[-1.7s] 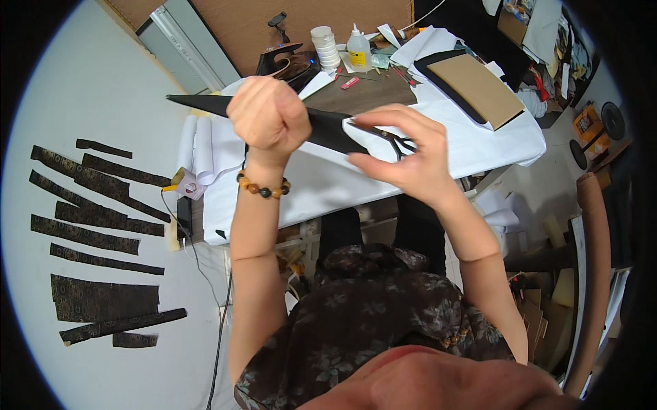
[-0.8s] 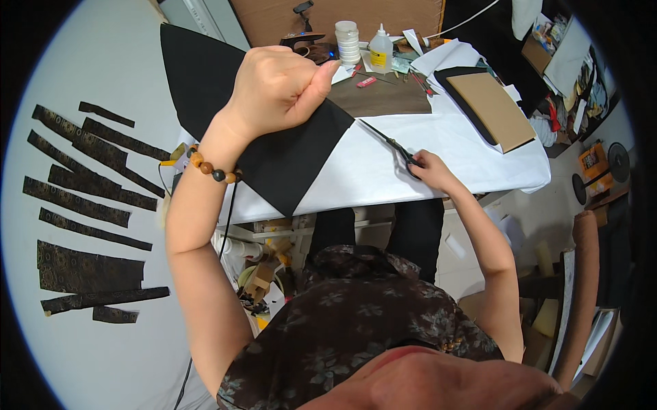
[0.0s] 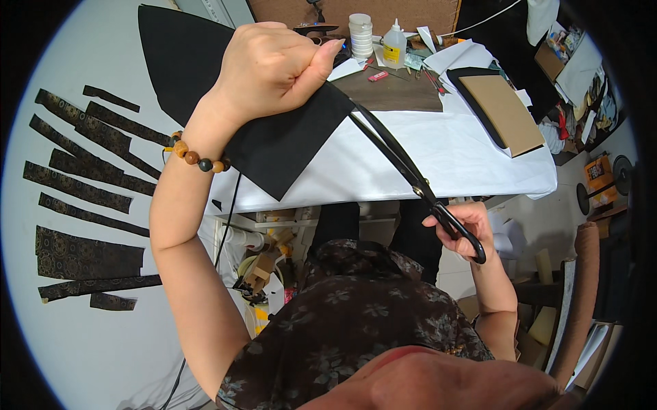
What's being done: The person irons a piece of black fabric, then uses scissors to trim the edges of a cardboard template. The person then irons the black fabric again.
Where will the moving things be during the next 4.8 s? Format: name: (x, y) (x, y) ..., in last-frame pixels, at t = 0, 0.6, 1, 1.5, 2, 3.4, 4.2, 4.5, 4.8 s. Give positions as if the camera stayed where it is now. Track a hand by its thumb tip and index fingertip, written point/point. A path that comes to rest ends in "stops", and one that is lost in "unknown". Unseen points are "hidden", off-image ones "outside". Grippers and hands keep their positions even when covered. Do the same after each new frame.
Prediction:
large black tailor's scissors: (415, 184) (422, 179) (422, 176) (408, 186) (395, 197) (396, 201) (449, 135) (443, 145) (441, 153)
cardboard template backed with black fabric: (251, 121) (249, 121) (245, 123) (212, 88) (287, 115) (290, 125) (284, 160) (311, 157) (342, 164)
left hand: (330, 44)/(296, 70) (339, 46)/(299, 72) (347, 46)/(300, 66) (326, 55)/(285, 79) (283, 67)/(264, 93) (283, 86)/(263, 100) (128, 131)/(175, 131) (188, 172)/(225, 160) (244, 195)/(274, 190)
right hand: (456, 247)/(429, 218) (455, 246)/(433, 212) (445, 243)/(433, 212) (444, 254)/(421, 223) (444, 263)/(412, 232) (450, 262)/(424, 240) (449, 172)/(463, 160) (448, 173)/(459, 163) (441, 182)/(454, 175)

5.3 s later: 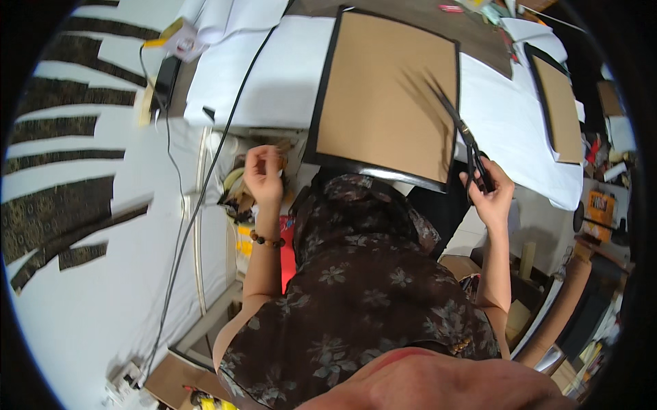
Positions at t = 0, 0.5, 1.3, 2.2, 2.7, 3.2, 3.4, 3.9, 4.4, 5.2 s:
large black tailor's scissors: (462, 129) (396, 175) (387, 168) (386, 167) (385, 167) (391, 173) (381, 173) (363, 163) (368, 168) (449, 149)
small black fabric scrap: hidden hidden hidden hidden hidden (284, 159) (290, 163) (299, 167) (284, 164) (324, 122)
left hand: (272, 149)/(272, 150) (312, 168)/(317, 168) (311, 171)/(313, 175) (310, 173)/(312, 178) (303, 177)/(301, 183) (313, 171)/(284, 166) (311, 171)/(288, 169) (314, 169)/(299, 170) (303, 169)/(286, 170) (313, 128)/(314, 133)
right hand: (465, 175)/(477, 160) (428, 190)/(423, 190) (424, 166)/(419, 182) (423, 172)/(417, 182) (425, 177)/(418, 182) (427, 195)/(425, 187) (417, 192)/(421, 191) (391, 177)/(422, 192) (403, 193)/(413, 188) (467, 200)/(454, 186)

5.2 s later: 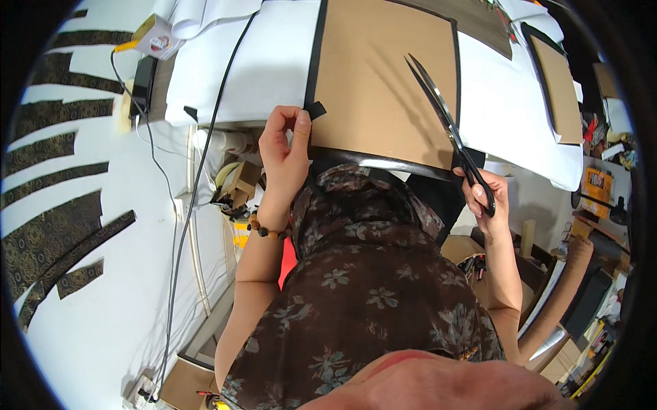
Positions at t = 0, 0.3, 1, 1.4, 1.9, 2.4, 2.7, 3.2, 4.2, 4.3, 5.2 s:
large black tailor's scissors: (452, 131) (462, 135) (477, 133) (485, 142) (493, 167) (480, 207) (484, 199) (474, 192) (472, 176) (473, 176) (495, 167)
small black fabric scrap: (316, 110) (277, 128) (190, 104) stops
left hand: (305, 116)/(305, 121) (267, 128)/(268, 136) (185, 105)/(184, 102) (172, 108)/(174, 101) (167, 95)/(165, 62) (434, 178)/(442, 174) (432, 167)/(441, 165) (431, 152)/(436, 151) (425, 148)/(430, 147) (425, 147)/(430, 147) (165, 114)/(163, 113)
right hand: (473, 185)/(457, 170) (480, 190)/(461, 174) (487, 183)/(470, 166) (490, 188)/(474, 172) (489, 208)/(481, 194) (486, 246)/(480, 233) (482, 240)/(491, 221) (490, 228)/(496, 205) (493, 201)/(497, 181) (494, 201)/(497, 181) (491, 194)/(503, 185)

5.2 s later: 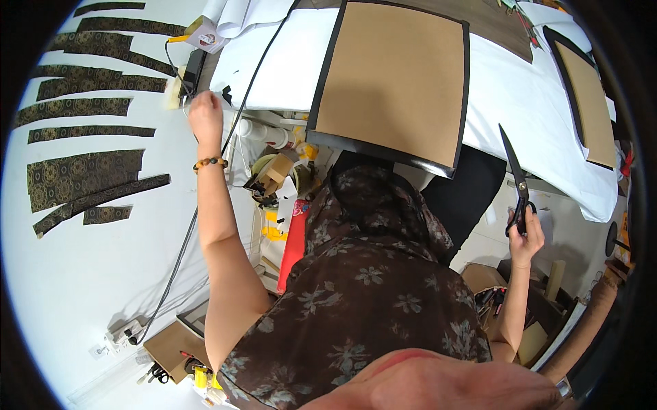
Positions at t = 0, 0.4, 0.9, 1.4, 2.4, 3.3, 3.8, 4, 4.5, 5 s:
large black tailor's scissors: (520, 184) (514, 186) (516, 212) (521, 220) (517, 200) (517, 193) (517, 195) (518, 197) (542, 220) (513, 198)
left hand: (212, 96)/(211, 95) (221, 98)/(219, 94) (441, 182)/(454, 199) (457, 183)/(461, 187) (460, 188)/(466, 193) (461, 188)/(468, 192) (461, 188)/(468, 192) (460, 189)/(466, 192) (371, 165)/(375, 163) (222, 98)/(226, 96)
right hand: (515, 214)/(527, 204) (506, 217)/(519, 207) (524, 262)/(528, 248) (537, 263)/(539, 254) (546, 237)/(550, 235) (547, 230)/(557, 233) (547, 232)/(557, 235) (548, 234)/(557, 236) (551, 279)/(567, 251) (518, 256)/(526, 235)

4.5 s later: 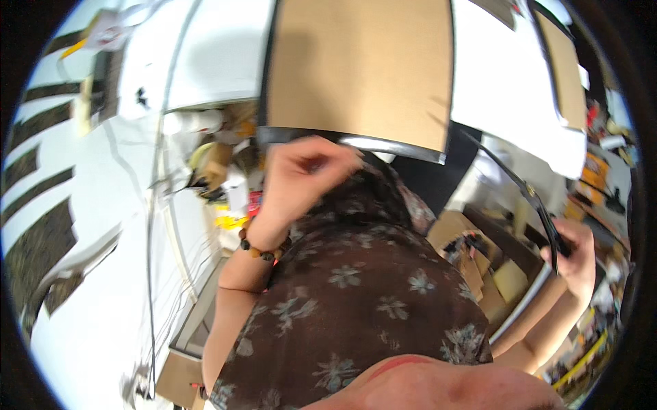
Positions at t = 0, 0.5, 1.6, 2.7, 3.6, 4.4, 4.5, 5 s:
large black tailor's scissors: (529, 193) (498, 171) (475, 33) (417, 45) (242, 47) (238, 52) (239, 51) (254, 50)
cardboard template backed with black fabric: (359, 70) (359, 70) (359, 70) (416, 91) (395, 81) stops
left hand: (338, 158)/(342, 154) (134, 108)/(139, 104) outside (341, 104)/(351, 106) (279, 82)/(280, 83) stops
right hand: (542, 253)/(555, 224) (509, 232)/(513, 207) (463, 85)/(470, 82) (443, 100)/(454, 82) (288, 69)/(286, 50) (290, 69)/(281, 54) (289, 70)/(283, 55) (294, 77)/(288, 58)

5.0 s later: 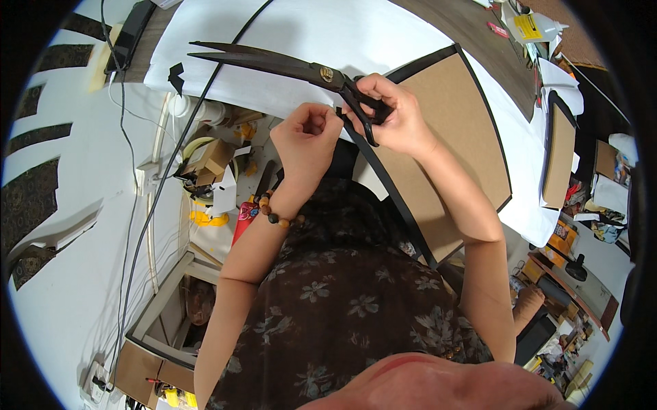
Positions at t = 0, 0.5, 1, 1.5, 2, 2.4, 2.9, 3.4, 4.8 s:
large black tailor's scissors: (324, 75) (321, 72) (321, 76) (428, 78) (407, 83) (391, 79) (390, 78) (388, 81) (478, 104)
left hand: (333, 112)/(331, 115) (334, 112)/(334, 113) (336, 121)/(332, 113) (336, 112)/(332, 115) (329, 113)/(327, 114) (321, 113)/(321, 111) (318, 109)/(318, 109) (317, 109)/(316, 110) (172, 74)/(163, 74)
right hand: (352, 116)/(355, 98) (351, 117)/(353, 96) (351, 120)/(352, 101) (457, 115)/(458, 87) (465, 90)/(445, 67) (445, 78)/(429, 62) (448, 78)/(429, 62) (449, 80)/(427, 62) (485, 140)/(495, 122)

